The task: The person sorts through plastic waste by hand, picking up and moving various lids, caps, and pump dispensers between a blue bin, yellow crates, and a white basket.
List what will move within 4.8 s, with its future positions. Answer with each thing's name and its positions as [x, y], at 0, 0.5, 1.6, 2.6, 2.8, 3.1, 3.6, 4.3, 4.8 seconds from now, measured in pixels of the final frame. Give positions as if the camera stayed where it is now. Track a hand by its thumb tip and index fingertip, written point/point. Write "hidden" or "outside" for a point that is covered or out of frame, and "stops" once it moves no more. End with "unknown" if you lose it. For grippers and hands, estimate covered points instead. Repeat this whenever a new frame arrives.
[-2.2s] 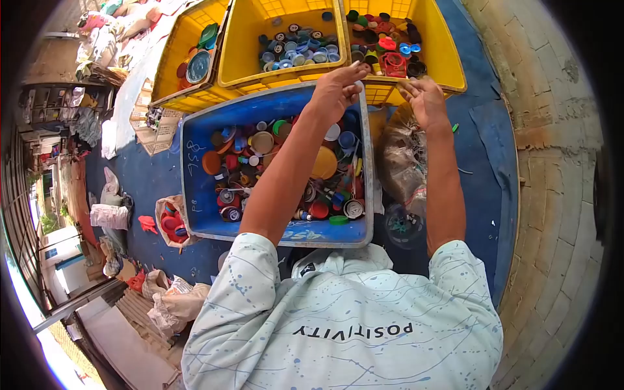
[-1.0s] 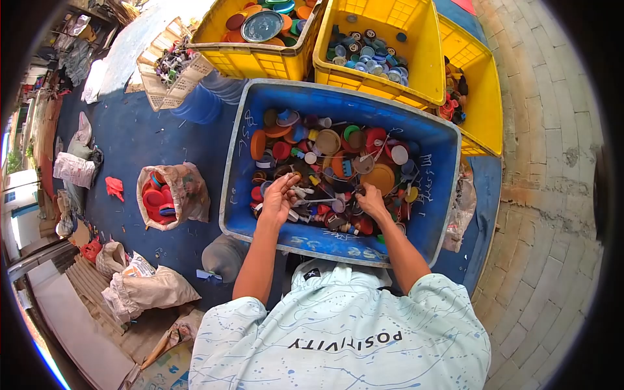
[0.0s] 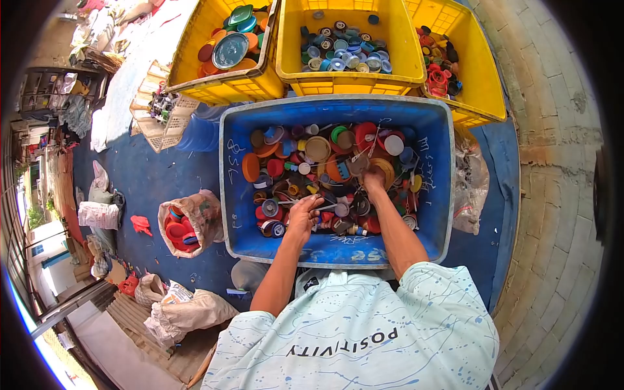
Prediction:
tan round lid: [318, 149] [317, 148] [296, 178] [303, 172] stops
bright green lid: [339, 134] [339, 134] [339, 134] [339, 134] [344, 139] [344, 143] [352, 165] [414, 147] [434, 71]
translucent beige lid: [359, 165] [369, 182] [339, 142] [374, 164] [391, 178] [402, 185] [411, 174] [480, 183] [483, 94]
small brown lid: [346, 139] [346, 139] hidden hidden [380, 184] [388, 189] [395, 177] [466, 174] hidden
left hand: [314, 196]/[317, 197] [314, 154]/[308, 158] [292, 182]/[290, 187] [325, 153]/[319, 151] [345, 143]/[335, 136] [349, 143]/[339, 137] [354, 172]/[350, 172] [449, 168]/[441, 165] [469, 96]/[466, 99]
right hand: [362, 170]/[365, 168] [374, 184]/[376, 185] [344, 145]/[344, 134] [372, 165]/[376, 163] [388, 179]/[389, 175] [400, 185]/[398, 182] [415, 174]/[407, 170] [484, 186]/[483, 175] [495, 120]/[487, 118]

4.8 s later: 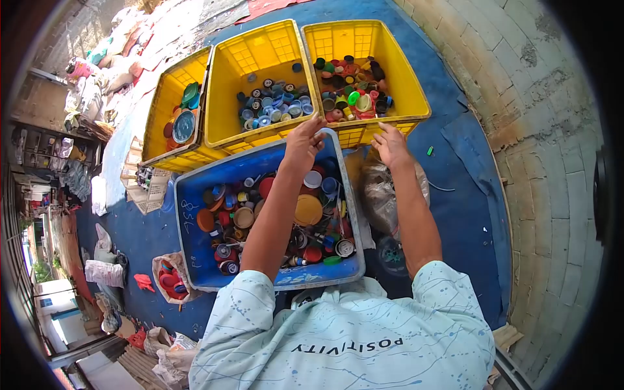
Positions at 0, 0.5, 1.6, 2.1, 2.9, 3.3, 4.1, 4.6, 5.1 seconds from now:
flat red lid: [288, 177] [288, 177] [289, 176] [305, 204] [316, 218] [296, 199] [220, 284] [199, 290] [188, 245]
red rimmed lid: [267, 187] [267, 187] [267, 187] [267, 187] [270, 192] [251, 228] [215, 354] [191, 339] [139, 274]
left hand: [315, 116]/[319, 119] [268, 218]/[272, 221] [240, 245]/[244, 246] [255, 195]/[254, 196] [265, 198]/[265, 197] [245, 235]/[248, 238] [216, 361]/[219, 359] [192, 345]/[195, 343] [138, 280]/[141, 281]
right hand: [383, 121]/[381, 122] [343, 195]/[346, 188] [274, 179]/[281, 171] [297, 203]/[303, 202] [310, 215]/[314, 215] [289, 211]/[290, 209] [205, 331]/[204, 325] [179, 323]/[178, 319] [154, 269]/[156, 264]

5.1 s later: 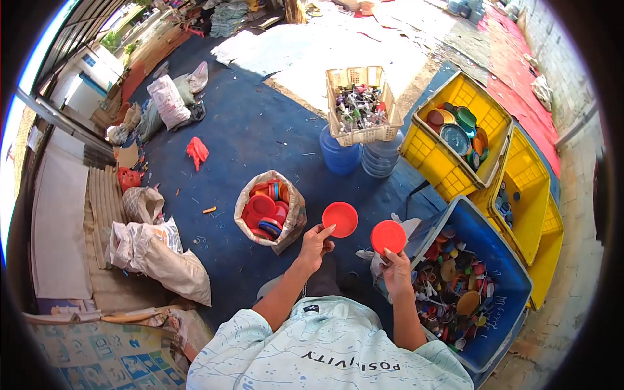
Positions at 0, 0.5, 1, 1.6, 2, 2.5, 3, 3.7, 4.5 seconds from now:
flat red lid: [388, 238] [392, 204] [416, 189] [464, 150] [480, 144] stops
red rimmed lid: [339, 219] [356, 152] [391, 121] [464, 99] [474, 92] hidden hidden hidden hidden
left hand: [333, 226]/[331, 227] [349, 151]/[349, 155] [385, 120]/[383, 123] [460, 94]/[458, 98] [460, 100]/[458, 103] [475, 152]/[468, 150] [465, 262]/[458, 266] [472, 306]/[469, 308] [443, 295]/[442, 295]
right hand: [388, 249]/[391, 244] [384, 182]/[387, 182] [423, 155]/[426, 158] [483, 121]/[482, 121] [472, 128]/[470, 131] [466, 173]/[465, 176] [385, 327]/[389, 326] [416, 387]/[419, 386] [452, 315]/[450, 309]

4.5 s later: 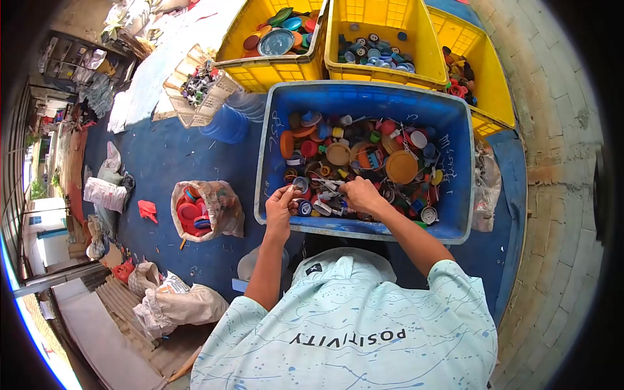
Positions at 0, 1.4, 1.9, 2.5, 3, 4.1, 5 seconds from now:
white pump dispenser: [331, 183] [393, 177] [397, 172] [278, 151] [182, 155] [174, 83] hidden
black-headed pump dispenser: hidden hidden [350, 183] [215, 181] [158, 168] [164, 88] hidden
left hand: [291, 187]/[295, 187] [330, 184]/[329, 183] [343, 188]/[342, 192] [225, 199]/[232, 197] [163, 177]/[166, 176] [166, 92]/[167, 92] [189, 91]/[187, 98]
right hand: [349, 197]/[345, 191] [394, 192]/[389, 193] [397, 187]/[390, 186] [281, 170]/[280, 169] [183, 168]/[184, 168] [173, 84]/[175, 87] [197, 116]/[208, 116]

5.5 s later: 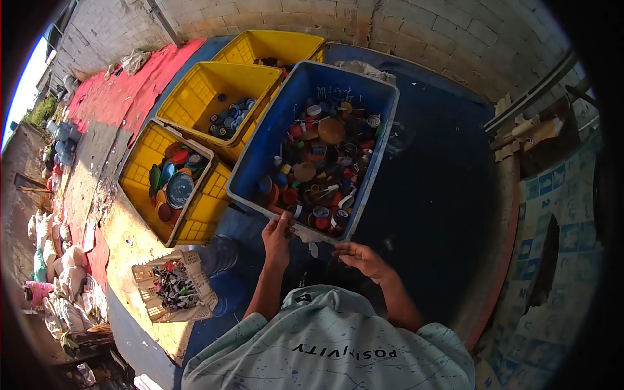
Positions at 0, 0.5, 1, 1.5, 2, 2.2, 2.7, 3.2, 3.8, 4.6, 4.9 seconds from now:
large orange-yellow lid: [331, 131] [331, 131] [331, 131] [331, 131] [331, 131] [333, 134] [337, 136] [338, 127] [343, 132] [336, 127] [326, 150]
tan round lid: [304, 172] [304, 172] [304, 172] [304, 172] [304, 172] [304, 172] [304, 172] [304, 172] [302, 170] [313, 172] [351, 213]
left hand: [283, 215]/[289, 218] [303, 177]/[305, 177] [296, 181]/[297, 181] [333, 152]/[334, 153] [348, 153]/[348, 154] [341, 160]/[341, 161] [304, 181]/[307, 183] [302, 174]/[308, 183] [305, 168]/[307, 182] [323, 165]/[323, 178] [369, 206]/[369, 210]
right hand: [342, 258]/[335, 248] [368, 178]/[358, 170] [340, 146]/[332, 141] [329, 119]/[320, 117] [330, 122]/[315, 123] [329, 125]/[316, 120] [340, 127]/[336, 127] [342, 120]/[343, 119] [345, 123]/[345, 123] [343, 112]/[340, 116] [342, 136]/[337, 140]

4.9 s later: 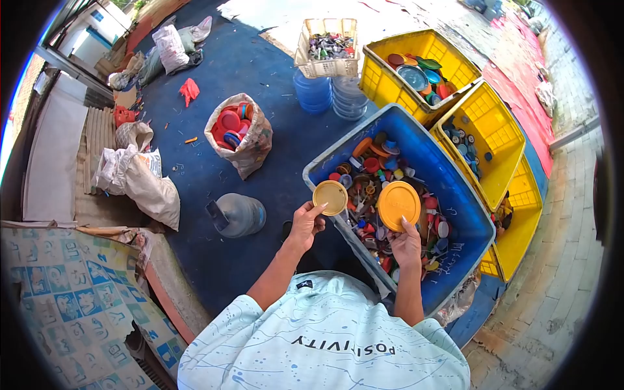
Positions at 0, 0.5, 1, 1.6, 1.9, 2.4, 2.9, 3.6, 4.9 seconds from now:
large orange-yellow lid: [399, 206] [296, 163] [305, 115] [358, 97] [397, 75] [420, 79] [420, 79] hidden hidden
tan round lid: [330, 198] [247, 179] [268, 119] [340, 86] [378, 68] [392, 70] [392, 70] hidden hidden
left hand: [325, 204]/[322, 204] [221, 174]/[226, 177] [248, 100]/[250, 104] [335, 55]/[334, 58] [373, 30]/[372, 35] [376, 46]/[376, 54] [387, 94]/[383, 100] [401, 211]/[397, 215] [420, 231]/[419, 234]
right hand: [405, 219]/[403, 214] [281, 168]/[282, 166] [297, 108]/[297, 108] [354, 85]/[356, 87] [391, 55]/[391, 58] [370, 72]/[370, 78] [332, 119]/[340, 121] [336, 277]/[343, 275] [431, 259]/[428, 262]

